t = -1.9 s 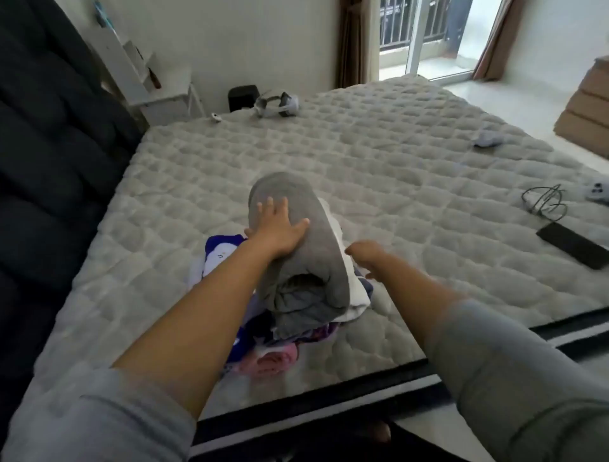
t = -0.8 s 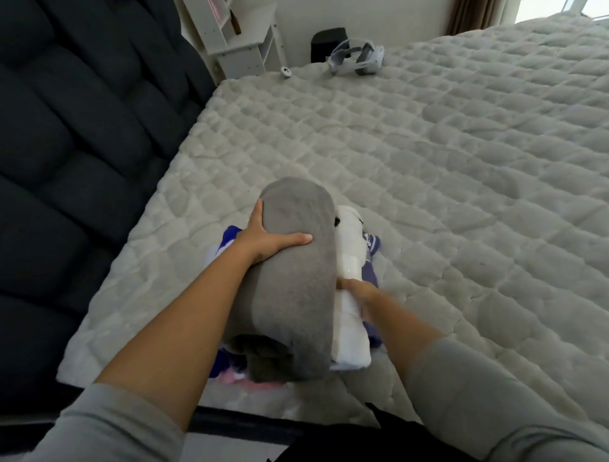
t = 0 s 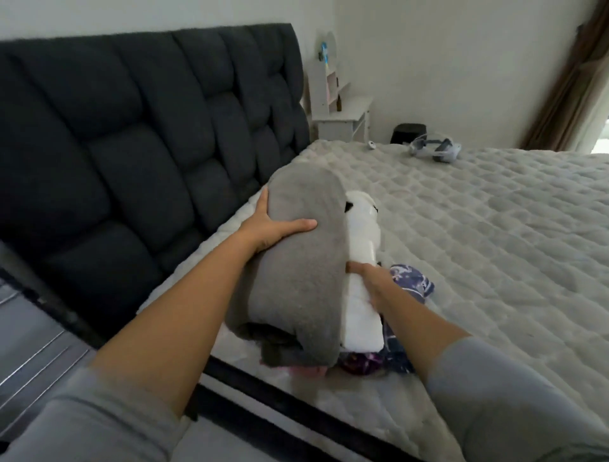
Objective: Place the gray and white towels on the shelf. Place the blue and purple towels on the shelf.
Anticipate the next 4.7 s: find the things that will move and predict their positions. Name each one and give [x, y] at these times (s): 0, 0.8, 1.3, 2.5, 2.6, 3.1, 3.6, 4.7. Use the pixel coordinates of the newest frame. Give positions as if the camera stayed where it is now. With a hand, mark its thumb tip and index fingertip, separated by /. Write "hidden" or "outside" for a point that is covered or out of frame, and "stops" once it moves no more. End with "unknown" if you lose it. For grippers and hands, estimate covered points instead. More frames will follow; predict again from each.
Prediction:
gray rolled towel: [293, 264] outside outside outside outside outside outside outside
white cartoon-print rolled towel: [363, 267] outside outside outside outside outside outside outside
right hand: [342, 266]/[358, 268] outside outside outside outside outside outside [130, 316]/[166, 281]

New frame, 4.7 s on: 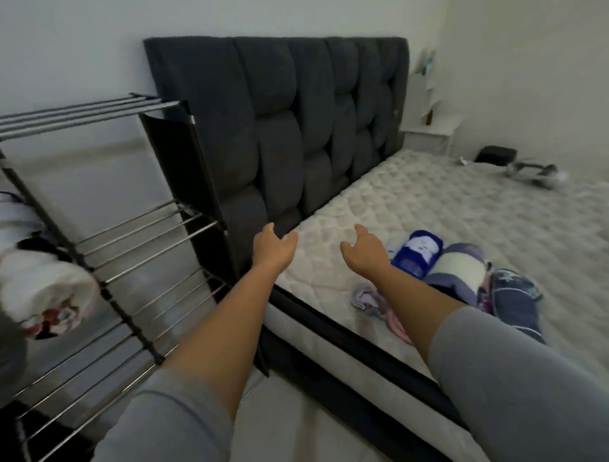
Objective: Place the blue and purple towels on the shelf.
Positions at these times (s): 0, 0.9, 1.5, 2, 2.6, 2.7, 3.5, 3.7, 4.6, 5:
bright blue rolled towel: [415, 255] [415, 255] [416, 261] [419, 258] [381, 246] [363, 248] [167, 299] [149, 291] [129, 229] [129, 233]
purple and cream rolled towel: [457, 272] [457, 272] [456, 277] [457, 276] [422, 258] [404, 258] [229, 273] [211, 261] [174, 208] [175, 210]
left hand: [297, 229]/[273, 222] [416, 253]/[399, 245] [426, 271]/[394, 254] [427, 265]/[404, 253] [391, 250]/[364, 237] [371, 253]/[342, 240] [188, 293]/[142, 291] [165, 284]/[114, 286] [140, 219]/[92, 232] [135, 216]/[94, 234]
right hand: [345, 243]/[362, 226] [448, 265]/[477, 264] [443, 264]/[487, 280] [445, 265]/[480, 271] [411, 246]/[431, 246] [392, 246]/[413, 244] [213, 271]/[230, 243] [184, 255]/[213, 216] [160, 203]/[169, 189] [149, 205]/[167, 188]

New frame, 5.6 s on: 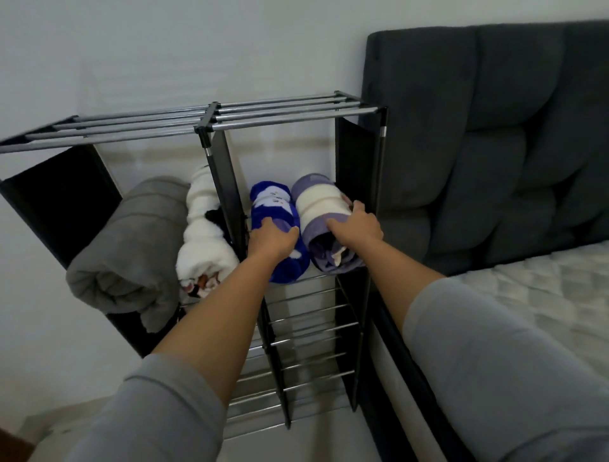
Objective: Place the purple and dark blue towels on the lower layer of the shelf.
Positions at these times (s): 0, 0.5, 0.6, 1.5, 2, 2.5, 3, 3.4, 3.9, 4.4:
purple floral rolled towel: outside outside outside outside outside outside outside outside outside [142, 443]
dark blue patterned rolled towel: outside outside outside outside outside outside outside outside [274, 461] [217, 393]
left hand: [295, 224]/[268, 222] [416, 293]/[390, 263] [479, 322]/[447, 283] outside outside outside outside outside/[401, 434] outside [165, 436]/[131, 410]
right hand: [329, 219]/[354, 200] [461, 311]/[503, 299] [544, 353]/[602, 351] outside outside outside outside outside outside/[304, 427] [200, 416]/[239, 362]

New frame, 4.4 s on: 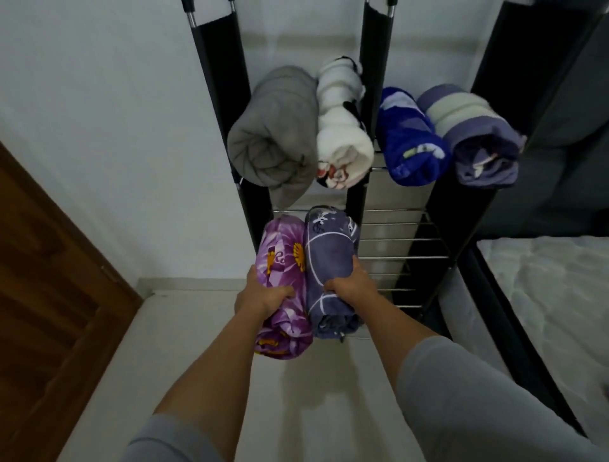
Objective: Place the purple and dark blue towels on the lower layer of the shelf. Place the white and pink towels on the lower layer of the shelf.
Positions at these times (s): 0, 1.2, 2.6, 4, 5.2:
purple floral rolled towel: [282, 286] [288, 243] [287, 240] [364, 279] hidden
dark blue patterned rolled towel: [332, 271] [322, 233] [319, 234] [393, 260] hidden
left hand: [295, 288]/[261, 267] [299, 235]/[276, 220] [291, 247]/[284, 244] outside outside
right hand: [321, 283]/[350, 253] [315, 234]/[332, 216] [321, 250]/[329, 241] outside outside

